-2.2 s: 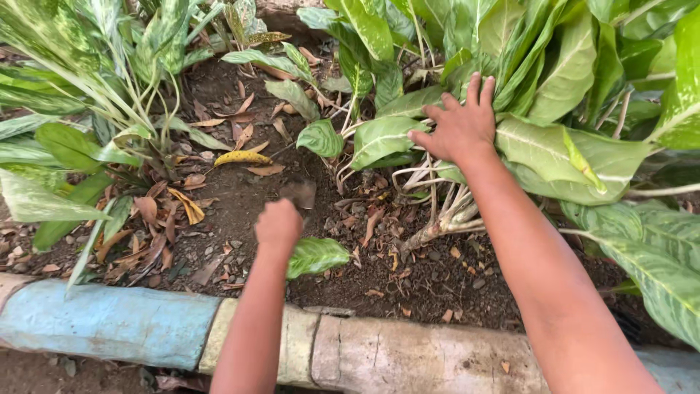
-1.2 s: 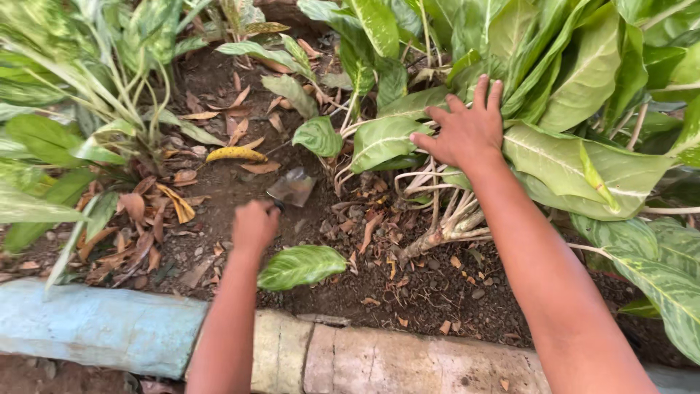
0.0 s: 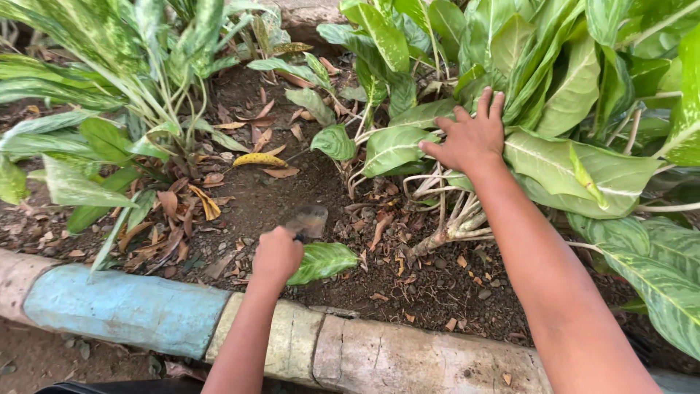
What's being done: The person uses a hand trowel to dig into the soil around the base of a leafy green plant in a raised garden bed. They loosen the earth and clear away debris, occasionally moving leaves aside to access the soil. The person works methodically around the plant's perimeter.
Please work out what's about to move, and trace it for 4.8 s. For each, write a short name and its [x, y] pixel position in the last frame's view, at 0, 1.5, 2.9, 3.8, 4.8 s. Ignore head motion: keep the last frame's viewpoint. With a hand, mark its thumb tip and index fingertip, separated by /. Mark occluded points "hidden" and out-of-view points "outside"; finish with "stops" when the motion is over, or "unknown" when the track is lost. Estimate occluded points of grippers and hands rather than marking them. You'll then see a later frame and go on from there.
metal hand trowel with black handle: [306, 224] [309, 216] [307, 249] [313, 245] [309, 251]
left hand: [295, 244]/[295, 236] [307, 234]/[306, 243] [291, 275]/[288, 264] [312, 286]/[308, 266] [304, 267]/[310, 268]

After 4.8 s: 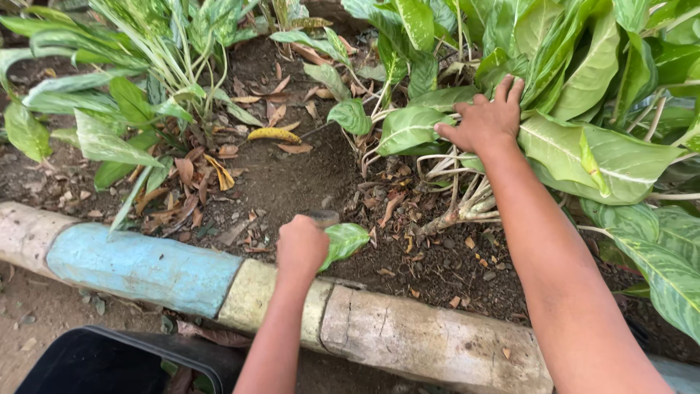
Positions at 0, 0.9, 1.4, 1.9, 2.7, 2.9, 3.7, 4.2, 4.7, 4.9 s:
metal hand trowel with black handle: [320, 220] [321, 234] [308, 228] [315, 217] [323, 222] [312, 199] [325, 217] [331, 203] [314, 189] [314, 183]
left hand: [315, 234]/[320, 236] [313, 266]/[313, 257] [300, 246]/[300, 250] [317, 239]/[314, 238] [313, 244]/[314, 244] [296, 225]/[303, 221] [321, 242]/[313, 247] [313, 219]/[314, 233] [309, 222]/[292, 214] [312, 212]/[302, 200]

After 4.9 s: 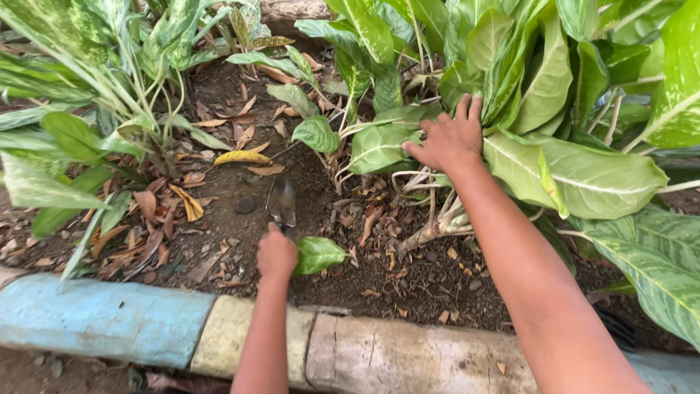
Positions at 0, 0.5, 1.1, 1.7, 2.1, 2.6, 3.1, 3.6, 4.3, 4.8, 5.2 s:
metal hand trowel with black handle: [282, 206] [303, 199] [316, 187] [290, 209] [345, 203] [312, 237] [358, 195] [311, 232] [294, 214] [362, 193] [313, 212]
left hand: [283, 237]/[271, 225] [301, 237]/[289, 215] [316, 208]/[309, 197] [292, 244]/[283, 236] [334, 259]/[326, 241] [334, 287]/[308, 263] [357, 246]/[344, 231] [336, 278]/[308, 262] [303, 262]/[284, 246] [359, 246]/[350, 230] [307, 258]/[299, 251]

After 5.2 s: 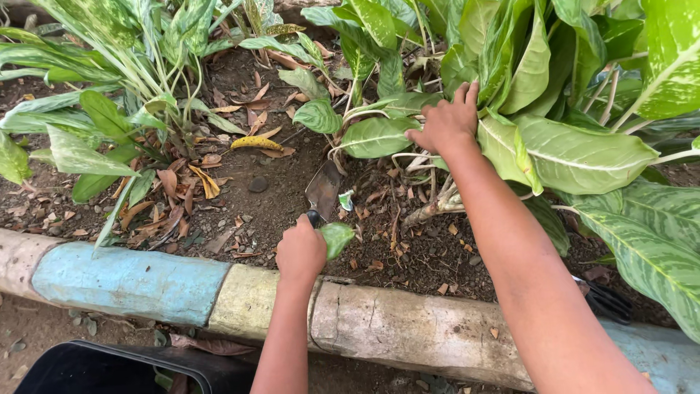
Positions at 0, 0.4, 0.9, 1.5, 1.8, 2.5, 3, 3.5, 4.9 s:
metal hand trowel with black handle: [322, 195] [309, 214] [316, 221] [316, 221] [316, 221] [316, 221] [316, 221] [306, 228] [315, 203]
small white and green wrapper scrap: [346, 200] [346, 200] [342, 194] [332, 197] [310, 199] [40, 379] hidden hidden hidden
large broad-leaved green plant: [505, 93] [502, 94] [509, 90] [509, 88] [495, 90] [473, 81] [478, 80] [481, 94] [507, 97]
left hand: [313, 230]/[306, 224] [310, 252]/[297, 240] [356, 208]/[354, 197] [335, 223]/[337, 219] [316, 222]/[313, 209] [112, 344]/[98, 343] [148, 323]/[118, 322] [309, 274]/[301, 271] [299, 231]/[295, 232]

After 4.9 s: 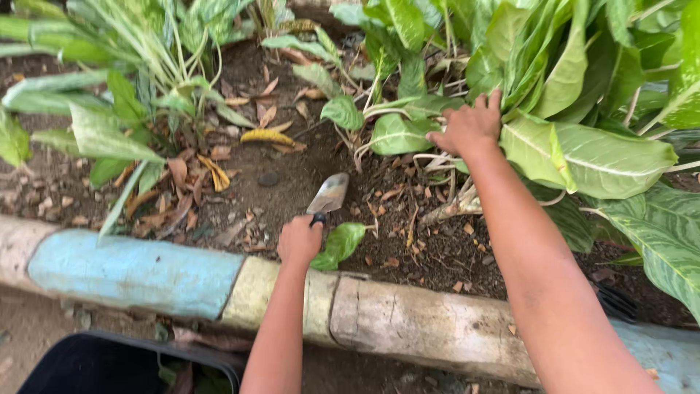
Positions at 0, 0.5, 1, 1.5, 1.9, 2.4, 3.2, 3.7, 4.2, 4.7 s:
metal hand trowel with black handle: [327, 198] [313, 210] [333, 196] [301, 199] [288, 189] [333, 205] [302, 187] [327, 193] [322, 193] [292, 173]
large broad-leaved green plant: [527, 98] [523, 102] [528, 97] [510, 101] [513, 102] [513, 104] [517, 101] [520, 100] stops
left hand: [320, 220]/[315, 222] [312, 227]/[307, 227] [328, 233]/[324, 228] [307, 233]/[297, 219] [298, 231]/[279, 215] [338, 234]/[331, 227] [316, 217]/[306, 209] [332, 223]/[334, 216] [328, 218]/[321, 212] [305, 197]/[297, 191]

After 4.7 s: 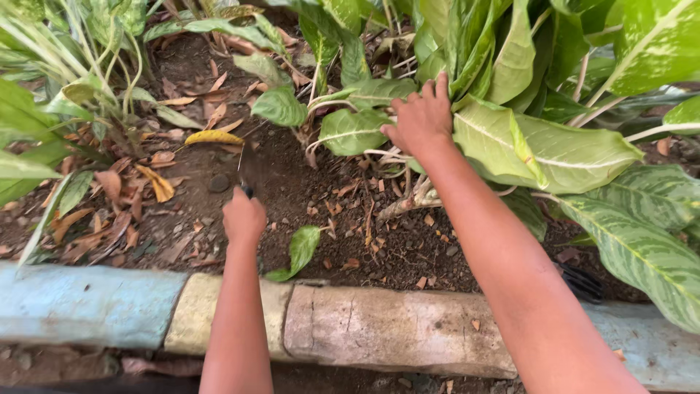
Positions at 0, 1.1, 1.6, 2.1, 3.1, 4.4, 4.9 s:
metal hand trowel with black handle: [245, 171] [306, 216] [267, 243] [269, 219] [273, 253] [235, 214] [241, 231]
large broad-leaved green plant: [478, 80] [470, 84] [466, 87] [471, 86] [468, 90] [477, 91] [459, 93]
left hand: [252, 198]/[243, 193] [312, 251]/[306, 245] [263, 285]/[256, 256] [272, 259]/[261, 235] [266, 271]/[258, 262] [224, 236]/[220, 244] [269, 268]/[273, 266]
right hand: [381, 128]/[397, 103] [378, 128]/[394, 104] [375, 128]/[392, 104] [375, 130]/[392, 103] [376, 136]/[388, 96] [369, 181]/[348, 165] [255, 251]/[269, 269]

